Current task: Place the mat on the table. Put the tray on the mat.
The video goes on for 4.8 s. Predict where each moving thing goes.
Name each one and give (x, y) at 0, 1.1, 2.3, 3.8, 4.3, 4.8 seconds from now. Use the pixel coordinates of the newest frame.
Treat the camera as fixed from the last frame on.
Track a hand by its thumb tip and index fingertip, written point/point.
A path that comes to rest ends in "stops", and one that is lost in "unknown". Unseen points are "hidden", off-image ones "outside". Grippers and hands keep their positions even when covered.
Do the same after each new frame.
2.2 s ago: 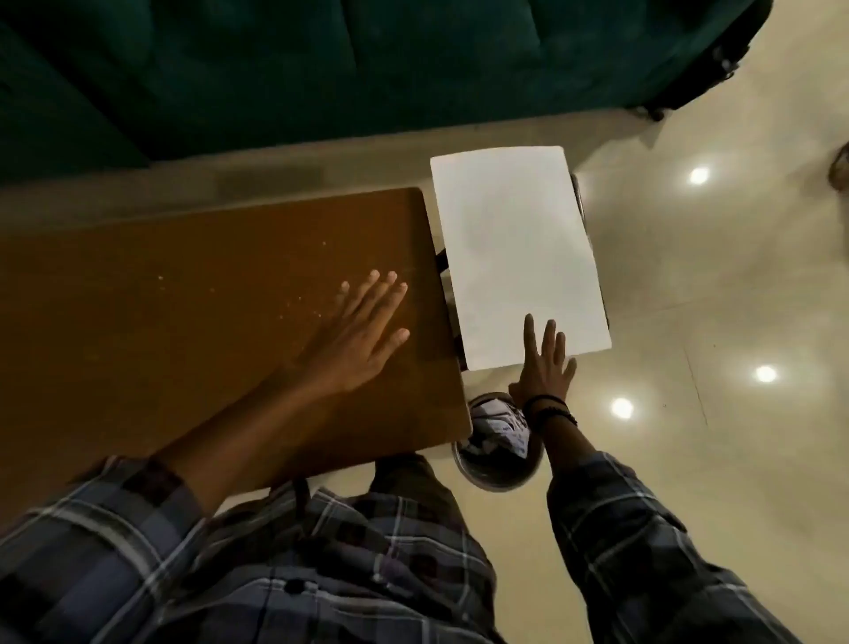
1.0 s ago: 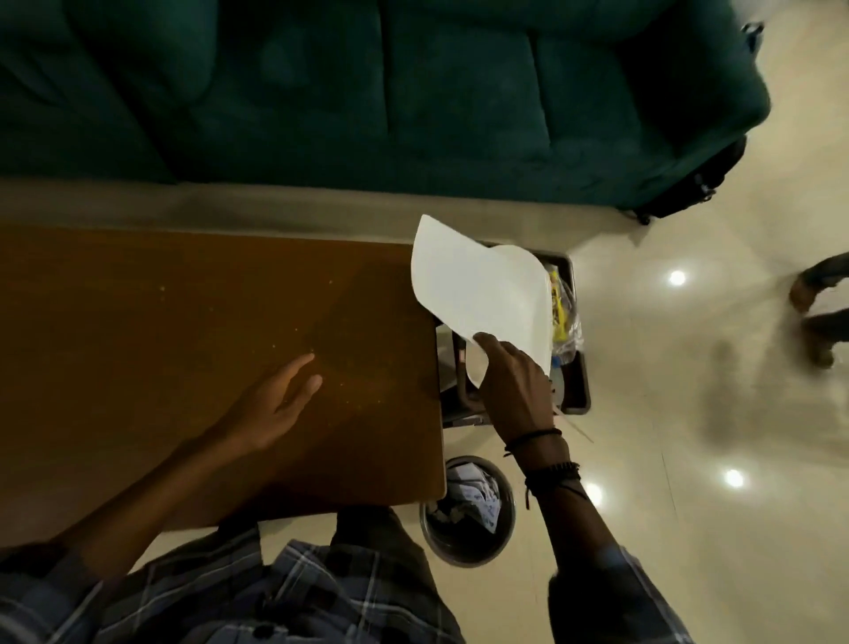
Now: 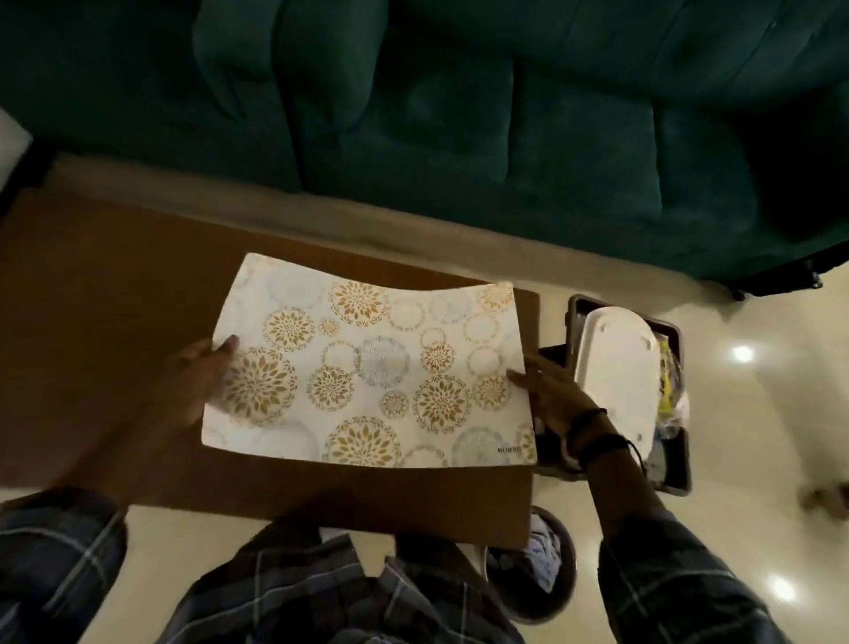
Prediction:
white floral placemat: (371, 372) (283, 360) stops
leaf-patterned serving tray: (617, 385) (617, 385) (619, 385) hidden hidden (444, 403)
left hand: (238, 336)/(240, 350) (200, 407)/(180, 363) (504, 415)/(495, 379) (497, 425)/(486, 404) (447, 339)/(451, 350) (382, 347)/(383, 345)
right hand: (510, 371)/(503, 363) (334, 424)/(349, 384) (599, 450)/(608, 459) unknown

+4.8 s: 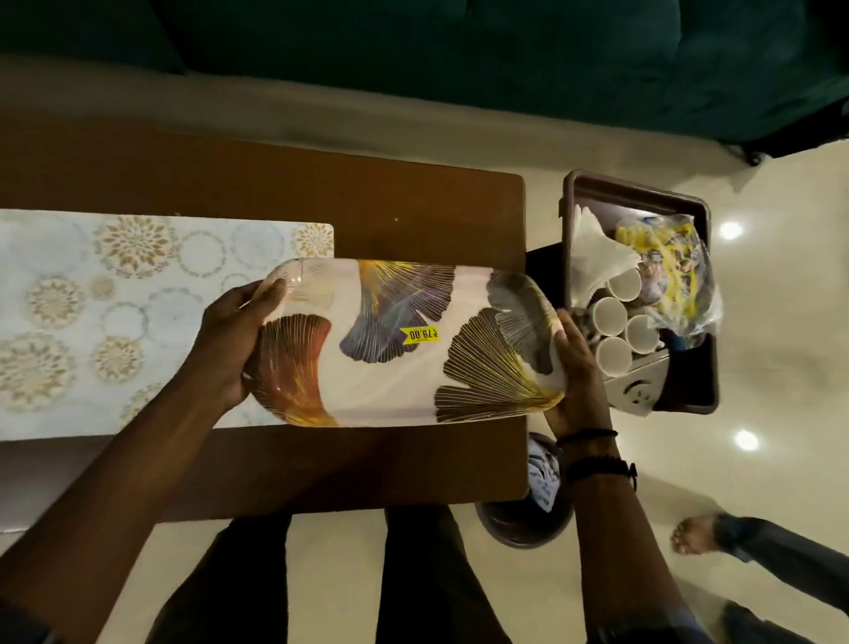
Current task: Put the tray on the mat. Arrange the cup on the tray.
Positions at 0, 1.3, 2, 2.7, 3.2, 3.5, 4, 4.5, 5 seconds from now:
leaf-patterned serving tray: (405, 343) (199, 328) (192, 326) stops
small white cup: (612, 356) (612, 356) (612, 356) (612, 356) (613, 356) (619, 361) (642, 379) (623, 381) (402, 353)
small white cup: (608, 316) (608, 316) (608, 316) (608, 316) (608, 316) (611, 319) (616, 320) (578, 303) (306, 325)
left hand: (282, 283)/(287, 280) (15, 325)/outside (114, 331)/(66, 287) (528, 353)/(540, 290) (601, 328)/(620, 297) (598, 334)/(619, 295) (614, 344)/(625, 298) (567, 331)/(585, 288) (322, 356)/(324, 303)
right hand: (555, 336)/(544, 316) (282, 330)/(289, 325) (286, 331)/(336, 303) (585, 359)/(637, 362) (590, 347)/(636, 349) (607, 358)/(630, 359) (631, 374)/(654, 380) (596, 381)/(641, 377) (371, 370)/(419, 334)

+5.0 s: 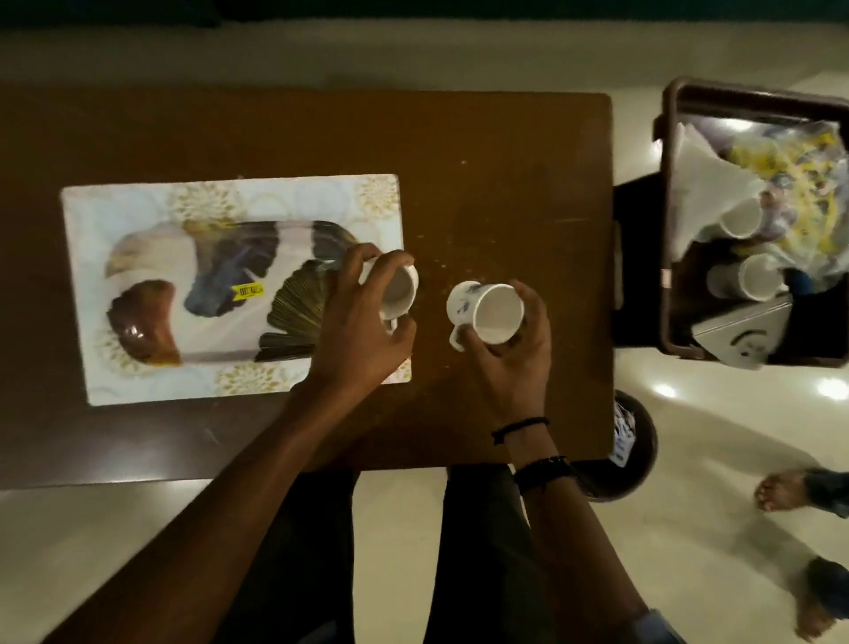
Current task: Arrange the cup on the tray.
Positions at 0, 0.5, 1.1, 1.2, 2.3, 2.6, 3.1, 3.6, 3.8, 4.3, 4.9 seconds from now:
small white cup: (488, 311) (296, 312) (265, 324) stops
small white cup: (393, 285) (217, 310) (219, 327) stops
small white cup: (749, 279) (749, 279) (749, 279) (749, 279) (749, 279) (749, 279) (745, 283) (737, 301) (673, 304) (469, 282) (271, 261)
small white cup: (736, 219) (736, 219) (736, 219) (736, 219) (736, 219) (736, 219) (729, 228) (719, 240) (618, 253) (385, 285) (196, 265)
left hand: (409, 318)/(407, 261) (217, 335)/(211, 282) (232, 357)/(213, 301) (241, 362)/(216, 303) (620, 304)/(643, 226) (706, 280)/(756, 232) (727, 231)/(784, 200) (697, 255)/(752, 208) (604, 280)/(645, 227) (374, 312)/(376, 241) (197, 299)/(199, 243)
right hand: (459, 331)/(508, 290) (277, 336)/(300, 281) (252, 347)/(267, 289) (247, 352)/(268, 287) (678, 301)/(754, 272) (733, 295)/(800, 283) (732, 276)/(785, 272) (717, 296)/(770, 290) (650, 300)/(701, 288) (430, 297)/(478, 257) (248, 288)/(270, 229)

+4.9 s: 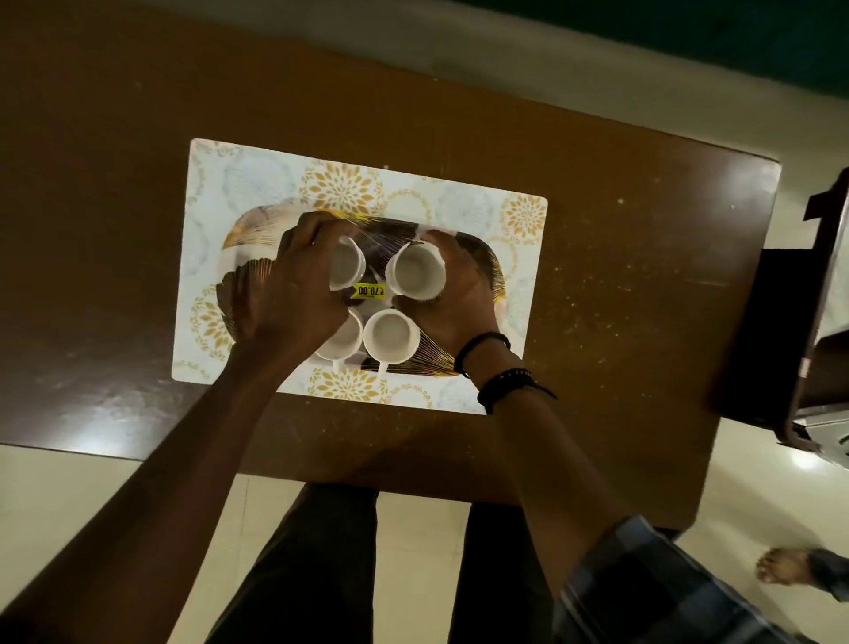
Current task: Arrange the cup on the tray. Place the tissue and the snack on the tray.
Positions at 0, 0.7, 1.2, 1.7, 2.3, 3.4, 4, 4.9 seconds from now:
small white cup: (415, 271) (390, 279) stops
small white cup: (342, 263) (337, 272) hidden hidden hidden (325, 270) stops
deep brown plastic tray: (825, 319) (825, 319) (825, 319) (825, 319) (847, 311) (624, 270) (644, 276) (644, 276)
steel smiley napkin holder: (828, 432) (828, 432) (828, 432) (828, 432) (828, 432) (624, 393) (632, 396) (490, 311)
folded white tissues: outside outside outside outside outside (573, 239) (583, 236) (583, 236)
clear bag of yellow snack packets: outside outside outside outside outside (679, 246) (687, 253) (687, 253)
left hand: (332, 299)/(350, 239) (325, 299)/(348, 242) (394, 293)/(399, 216) (696, 335)/(674, 247) (799, 397)/(782, 364) (533, 386)/(525, 350) (626, 401)/(609, 377) (453, 316)/(471, 301)
right hand: (393, 298)/(424, 237) (382, 311)/(397, 245) (457, 315)/(496, 248) (772, 368)/(848, 350) outside (732, 370)/(740, 373) (671, 377)/(675, 375) (512, 341)/(515, 301)

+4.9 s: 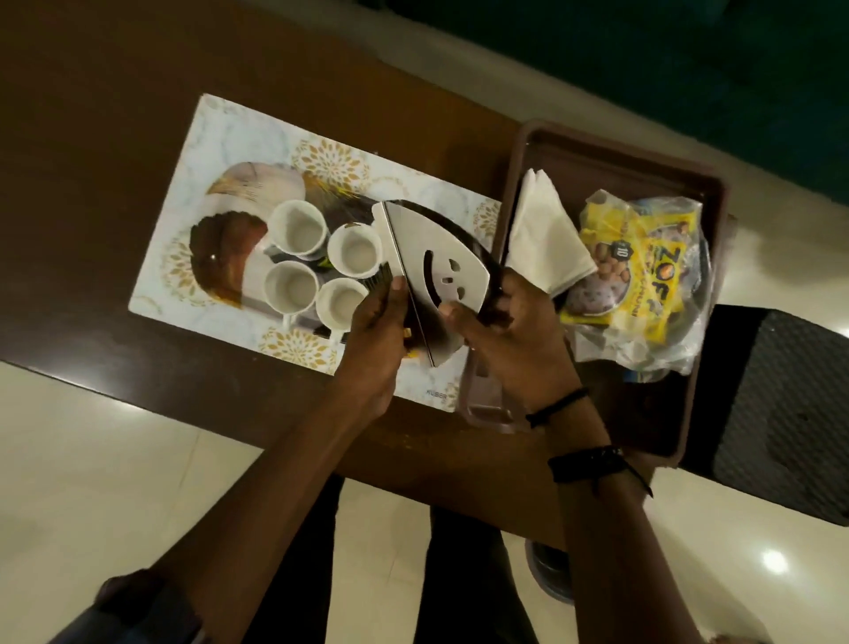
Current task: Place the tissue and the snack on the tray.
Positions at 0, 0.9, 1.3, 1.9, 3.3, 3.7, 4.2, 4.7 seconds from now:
small white cup: (297, 228) (298, 232) (292, 230) (285, 241) stops
steel smiley napkin holder: (435, 279) (17, 89) outside hidden hidden hidden hidden hidden
left hand: (401, 279)/(422, 271) (298, 245)/(277, 207) (299, 242)/(262, 197) (386, 287)/(359, 240) unknown
right hand: (446, 304)/(458, 272) (347, 220)/(350, 184) (366, 209)/(400, 178) (519, 266)/(527, 285) unknown

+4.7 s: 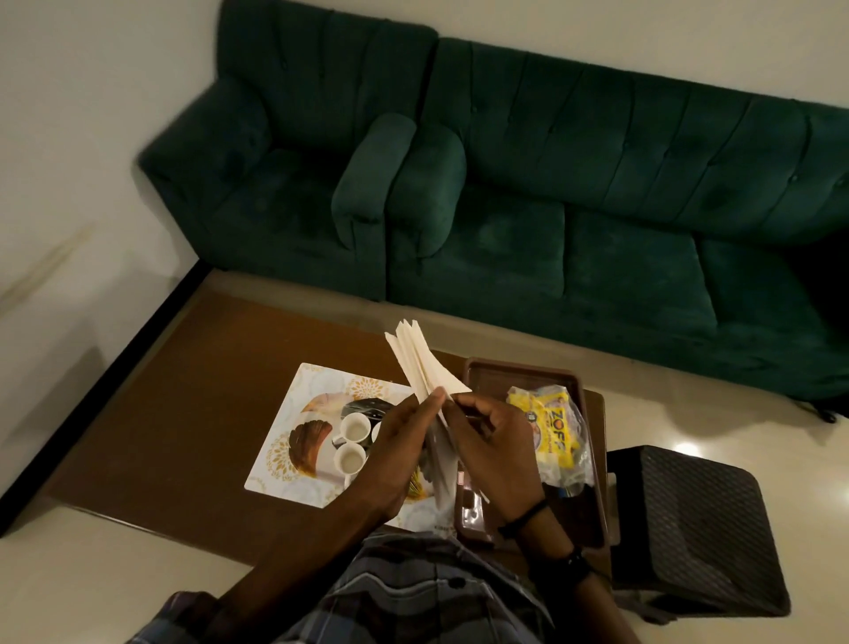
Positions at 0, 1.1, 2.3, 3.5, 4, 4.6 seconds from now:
folded white tissues: (430, 385) (441, 384) (443, 395) (454, 393) (441, 381) (452, 391)
right hand: (448, 403)/(439, 399) (465, 405)/(467, 385) (453, 413)/(447, 393) (494, 404)/(489, 392) (453, 430)/(447, 409) (465, 408)/(463, 398)

